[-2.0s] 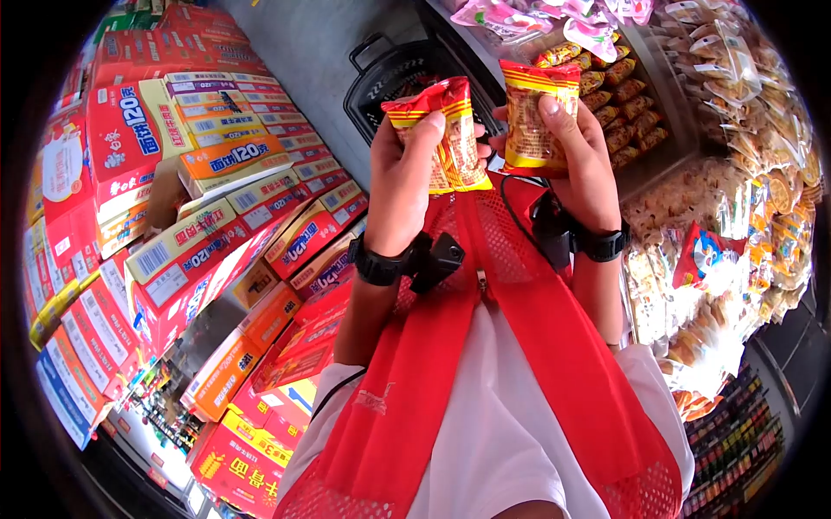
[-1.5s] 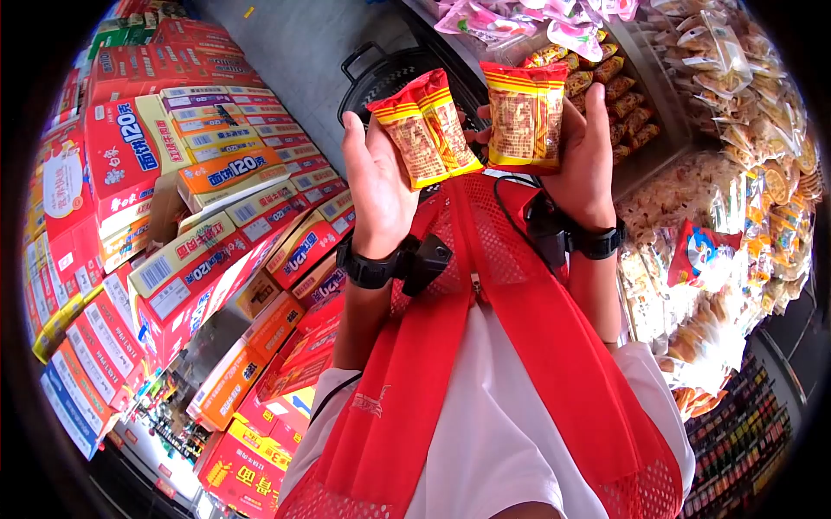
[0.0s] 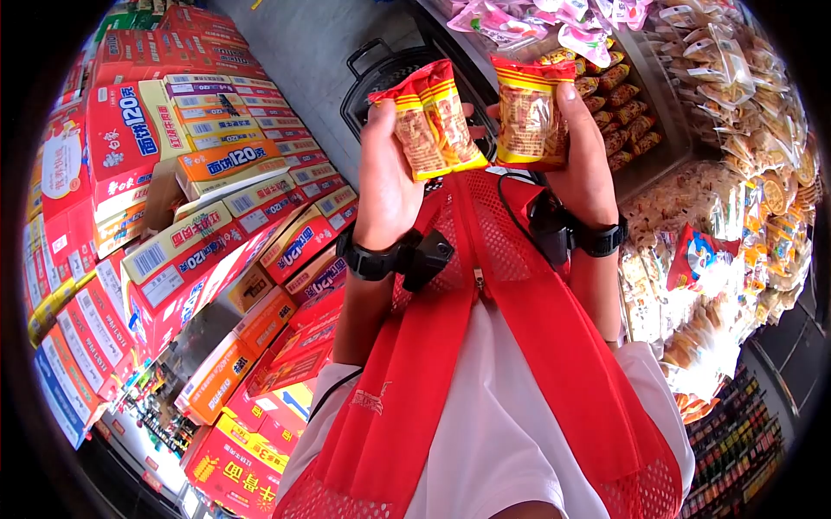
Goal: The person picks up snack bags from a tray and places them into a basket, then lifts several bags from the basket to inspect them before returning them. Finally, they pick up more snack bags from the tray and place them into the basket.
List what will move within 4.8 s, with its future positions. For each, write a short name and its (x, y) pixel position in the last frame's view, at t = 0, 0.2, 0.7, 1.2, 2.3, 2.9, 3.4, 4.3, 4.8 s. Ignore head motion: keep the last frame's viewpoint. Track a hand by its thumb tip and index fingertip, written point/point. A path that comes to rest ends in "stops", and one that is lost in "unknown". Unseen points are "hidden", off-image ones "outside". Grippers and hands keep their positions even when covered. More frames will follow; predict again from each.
yellow and red snack bag: (431, 123) (434, 136) (402, 161) (399, 169) (396, 164) (400, 160) (405, 168) (408, 165) (439, 166)
yellow and red snack bag: (532, 113) (540, 120) (570, 138) (594, 135) (594, 132) (600, 135) (600, 140) (594, 139) (509, 157)
left hand: (373, 101)/(439, 88) (374, 104)/(422, 87) (386, 117)/(429, 103) (390, 113)/(428, 110) (385, 109)/(426, 106) (405, 109)/(426, 137) (408, 106)/(432, 140) (404, 113)/(443, 114) (416, 124)/(467, 129)
right hand: (578, 85)/(514, 82) (583, 86)/(526, 75) (600, 92)/(527, 76) (588, 85)/(560, 75) (591, 88)/(566, 77) (600, 96)/(575, 78) (599, 103)/(573, 83) (592, 96)/(567, 76) (544, 133)/(515, 112)

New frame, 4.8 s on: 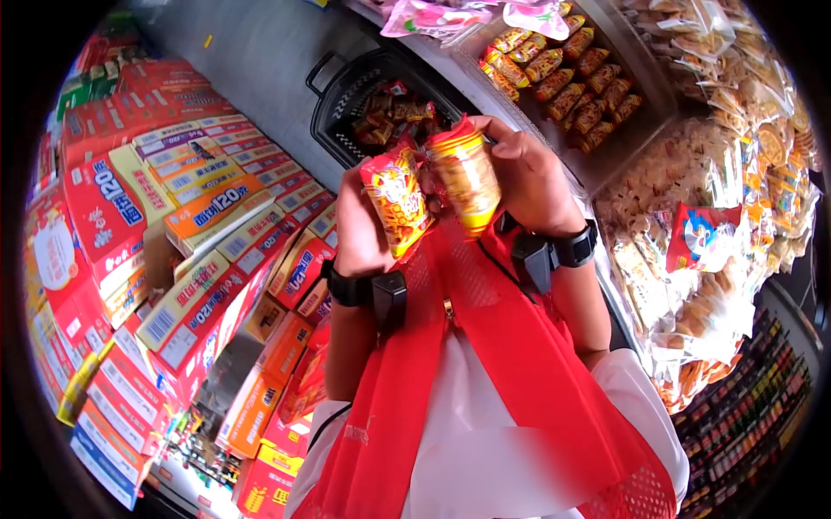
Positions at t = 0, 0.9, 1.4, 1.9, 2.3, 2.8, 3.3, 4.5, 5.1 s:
yellow and red snack bag: (396, 200) (380, 174) (352, 165) (380, 160) (562, 91) (553, 120) (540, 99) hidden hidden
yellow and red snack bag: (465, 178) (573, 62) hidden hidden hidden hidden hidden hidden hidden
left hand: (364, 160)/(417, 153) (353, 136)/(415, 138) (328, 130)/(379, 125) (354, 132)/(402, 125) (546, 94)/(570, 78) (544, 116)/(558, 116) (530, 100)/(548, 80) (511, 104)/(515, 110) (522, 105)/(517, 93)
right hand: (498, 143)/(463, 125) (570, 79)/(588, 53) (542, 103)/(541, 91) (550, 94)/(550, 83) (544, 97)/(544, 85) (551, 93)/(548, 86) (535, 119)/(547, 102) (536, 125)/(553, 96) (555, 121)/(553, 107)

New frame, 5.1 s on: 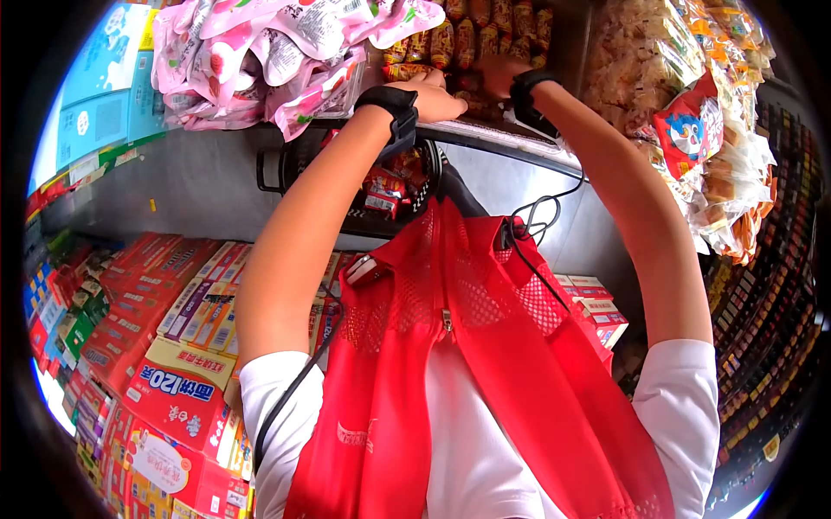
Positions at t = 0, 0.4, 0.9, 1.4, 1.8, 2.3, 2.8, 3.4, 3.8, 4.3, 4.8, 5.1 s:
left hand: (451, 102)/(438, 89) (454, 119)/(455, 112) (515, 130)/(488, 114) (518, 121)/(500, 104) (516, 121)/(499, 102) (458, 99)/(455, 83) (455, 99)/(449, 93) (310, 143)/(342, 143) (337, 222)/(326, 222) (345, 218)/(325, 235) stops
right hand: (488, 85)/(477, 72) (484, 82)/(483, 78) (490, 74)/(478, 68) (481, 75)/(481, 73) (478, 72)/(478, 60) (493, 96)/(487, 86) (473, 87)/(476, 82) (385, 110)/(403, 95) (349, 205)/(366, 203) (352, 161)/(349, 143) (338, 185)/(330, 176) (349, 182)/(343, 173)

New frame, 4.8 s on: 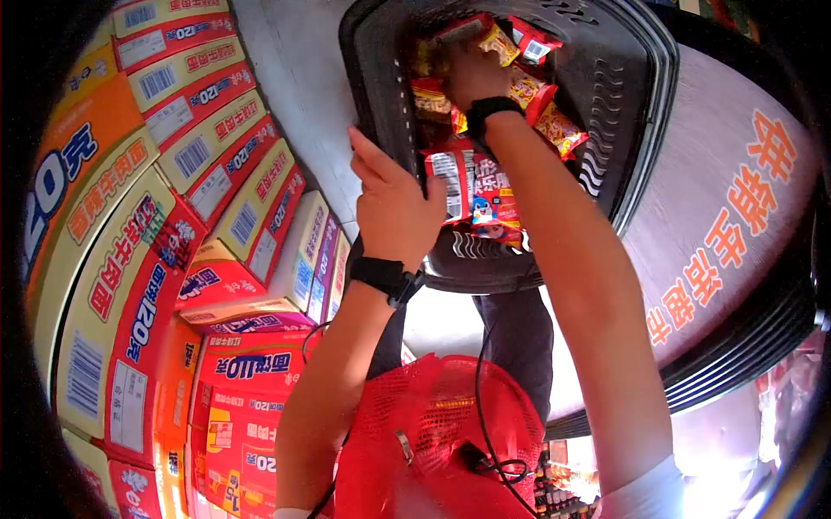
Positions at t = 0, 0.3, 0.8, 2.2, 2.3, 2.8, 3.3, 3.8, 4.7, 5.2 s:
yellow and red snack bag: hidden hidden (576, 373) outside outside outside outside outside outside outside
yellow and red snack bag: hidden hidden (644, 392) outside outside outside outside outside outside outside
left hand: (431, 179)/(347, 138) (427, 174)/(348, 132) (581, 423)/(590, 297) unknown
right hand: (448, 77)/(460, 53) (456, 96)/(466, 75) (612, 413)/(617, 362) unknown

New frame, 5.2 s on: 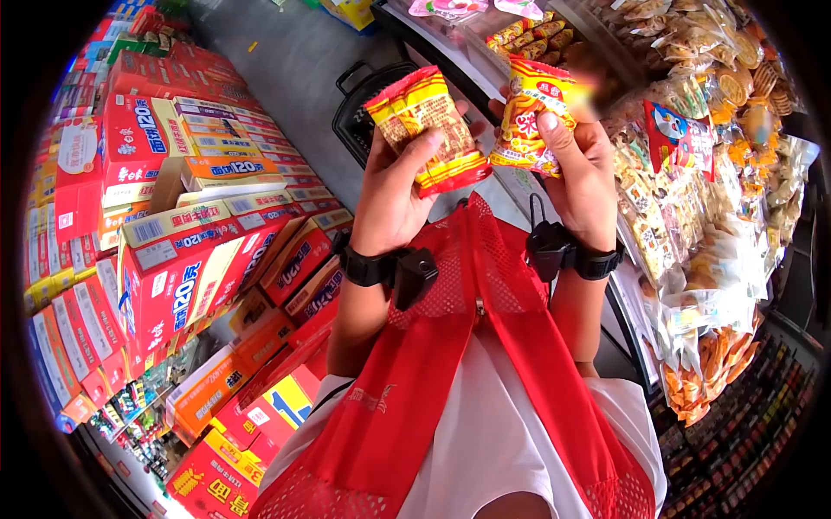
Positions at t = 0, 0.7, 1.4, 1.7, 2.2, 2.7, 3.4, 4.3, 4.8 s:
yellow and red snack bag: (428, 132) (436, 126) (446, 129) (451, 133) (427, 146) (414, 150) (398, 157) (345, 162) (292, 144)
yellow and red snack bag: (536, 117) (543, 115) (551, 124) (528, 121) (560, 130) (545, 121) (515, 123) (474, 119) (401, 76)
left hand: (435, 131)/(436, 95) (454, 158)/(442, 100) (450, 170)/(453, 95) (413, 130)/(441, 105) (396, 118)/(458, 102) (381, 120)/(459, 107) (365, 136)/(439, 127) (308, 150)/(382, 106) (256, 143)/(316, 86)
right hand: (548, 113)/(534, 85) (553, 109)/(537, 85) (574, 110)/(540, 89) (551, 111)/(533, 92) (616, 103)/(530, 79) (606, 99)/(510, 71) (575, 93)/(480, 75) (536, 77)/(428, 75) (453, 25)/(367, 43)

